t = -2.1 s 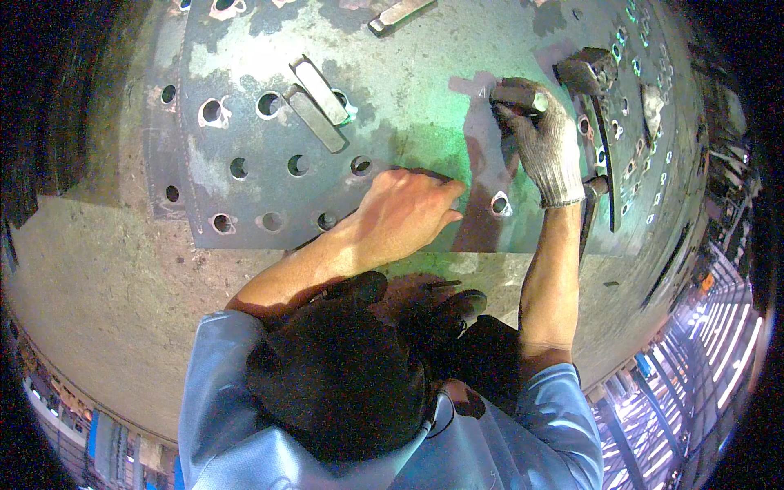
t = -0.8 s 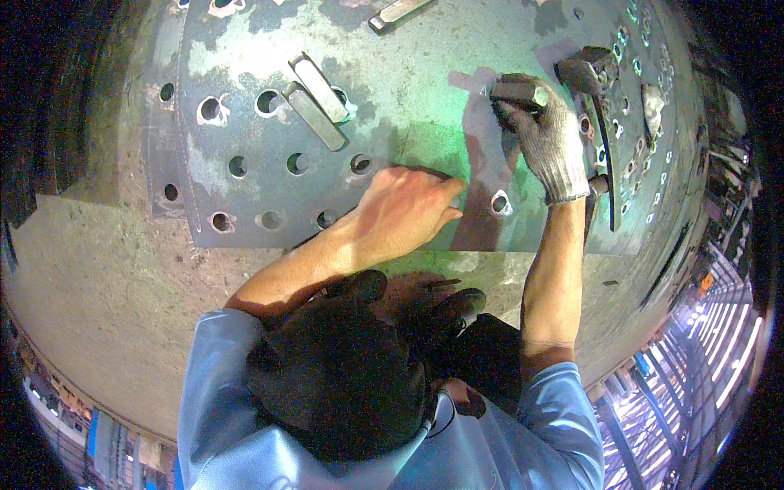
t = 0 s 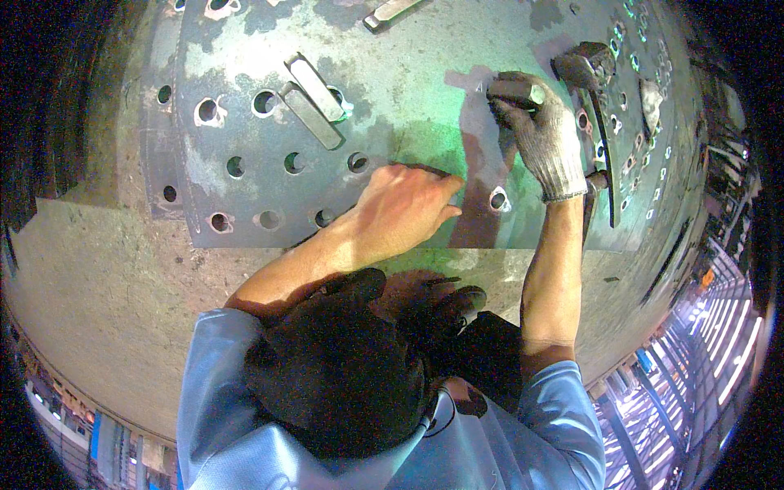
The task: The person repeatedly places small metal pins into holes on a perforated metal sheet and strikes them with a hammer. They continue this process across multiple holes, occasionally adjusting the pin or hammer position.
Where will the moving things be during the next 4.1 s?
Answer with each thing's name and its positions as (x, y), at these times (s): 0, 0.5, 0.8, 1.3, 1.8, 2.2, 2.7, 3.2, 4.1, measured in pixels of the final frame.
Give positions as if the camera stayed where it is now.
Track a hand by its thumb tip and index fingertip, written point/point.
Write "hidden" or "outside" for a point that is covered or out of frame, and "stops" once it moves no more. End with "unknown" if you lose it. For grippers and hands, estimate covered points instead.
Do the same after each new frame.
steel stamping punch: (516, 91) (515, 91) (516, 91) (529, 88) (524, 84) (520, 85) (518, 89) (571, 117) (545, 108)
right hand: (502, 103)/(499, 84) (501, 104)/(497, 85) (501, 103)/(501, 85) (515, 101)/(510, 81) (509, 98)/(504, 86) (507, 98)/(501, 87) (505, 101)/(500, 87) (550, 117)/(558, 112) (550, 126)/(560, 117)

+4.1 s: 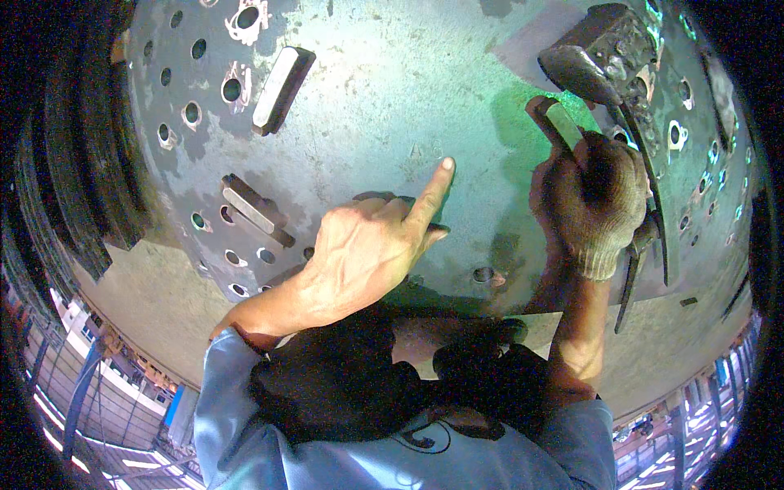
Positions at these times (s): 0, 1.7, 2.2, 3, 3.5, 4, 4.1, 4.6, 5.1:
steel stamping punch: (562, 129) (498, 232) (558, 187) (539, 162) (511, 141) (500, 126) (504, 119) (490, 120) (484, 133)
left hand: (433, 243)/(445, 161) (406, 215)/(401, 186) (406, 202)/(407, 167) (438, 242)/(425, 188) (424, 261)/(417, 216) stops
right hand: (571, 155)/(586, 140) (468, 229)/(475, 199) (516, 192)/(519, 160) (508, 174)/(516, 133) (491, 160)/(484, 137) (485, 143)/(476, 120) (489, 145)/(481, 115) (475, 147)/(468, 128) (469, 154)/(470, 126)

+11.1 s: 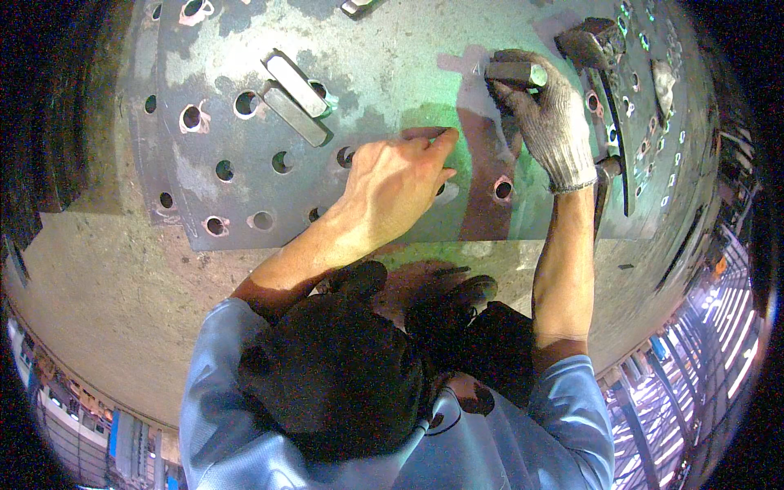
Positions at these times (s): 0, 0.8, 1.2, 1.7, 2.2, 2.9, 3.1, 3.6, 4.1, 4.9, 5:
steel stamping punch: (517, 72) (517, 71) (561, 80) (569, 77) (576, 64) (573, 63) (574, 60) (584, 66) stops
steel stamping punch: (358, 5) (358, 5) (358, 5) (358, 5) (358, 5) outside outside (403, 44) (303, 11) stops
shiny steel stamping punch: (295, 83) (295, 83) (295, 83) (295, 83) (295, 83) (295, 83) (295, 83) (295, 83) (304, 96) (351, 109) (348, 107)
dull steel stamping punch: (294, 114) (294, 114) (294, 114) (294, 114) (294, 114) (294, 114) (294, 114) (294, 114) (297, 114) (370, 131) (373, 128)
left hand: (447, 175)/(454, 137) (447, 175)/(453, 136) (445, 174)/(448, 141) (370, 95)/(369, 73) (299, 44)/(289, 23) (353, 10)/outside outside/(369, 7) (400, 42)/(387, 50) (278, 91)/(289, 55) (325, 78)/(343, 80) (326, 75)/(346, 85)
right hand: (501, 84)/(498, 65) (502, 84)/(500, 66) (544, 93)/(549, 87) (572, 90)/(585, 85) (575, 77)/(593, 67) (575, 76)/(595, 67) (577, 71)/(596, 64) (546, 112)/(556, 97) (437, 163)/(449, 142) (385, 193)/(406, 121) (381, 189)/(401, 120)

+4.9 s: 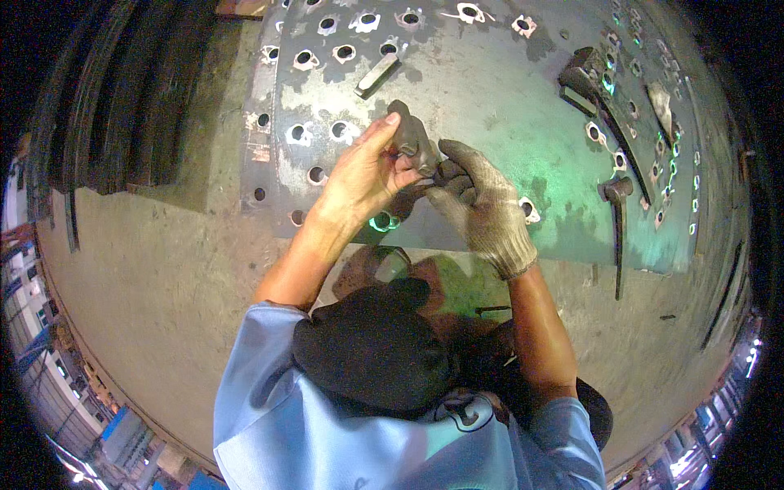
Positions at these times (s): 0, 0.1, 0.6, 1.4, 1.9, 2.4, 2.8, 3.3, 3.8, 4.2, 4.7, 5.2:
shiny steel stamping punch: (408, 132) (407, 134) (361, 134) (389, 105) (399, 101) (393, 106) (391, 107) (379, 106) (371, 104) stops
dull steel stamping punch: (420, 151) (423, 152) (390, 126) (524, 145) (545, 119) (532, 118) (529, 118) stops
left hand: (393, 115)/(404, 120) (394, 116)/(406, 125) (382, 114)/(381, 117) (463, 148)/(456, 122) (415, 135)/(408, 118) (385, 120)/(380, 99) (378, 120)/(374, 103) (366, 117)/(361, 101) (363, 115)/(355, 99) (485, 134)/(481, 94) (498, 138)/(499, 103) (507, 134)/(505, 113)
right hand: (430, 196)/(444, 146) (427, 193)/(440, 146) (406, 161)/(413, 132) (513, 146)/(506, 141) (532, 127)/(533, 118) (524, 134)/(521, 115) (522, 135)/(522, 112) (517, 129)/(522, 111) (536, 140)/(547, 117) (617, 192)/(634, 191) (613, 217)/(623, 220) (615, 216)/(624, 219)

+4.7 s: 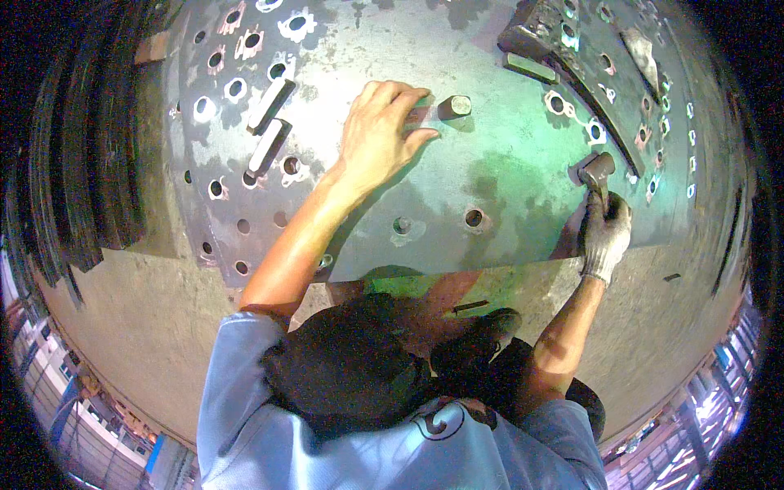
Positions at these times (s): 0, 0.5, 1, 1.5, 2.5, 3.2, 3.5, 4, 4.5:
small hammer: (600, 196) (600, 196) (600, 196) (600, 198) (599, 197) (599, 214) (534, 190) (549, 128) (598, 161)
left hand: (432, 136)/(424, 94) (443, 128)/(437, 102) (443, 127)/(437, 100) (368, 133)/(352, 95) (457, 129)/(449, 87) (455, 122)/(452, 96) (460, 123)/(452, 97) (465, 120)/(455, 96) (460, 109)/(455, 88)
right hand: (595, 196)/(607, 197) (597, 194)/(609, 196) (596, 195)/(609, 196) (597, 201)/(610, 199) (590, 199)/(604, 196) (609, 190)/(591, 177) (527, 187)/(531, 177) (535, 167)/(553, 144) (574, 154)/(593, 155)

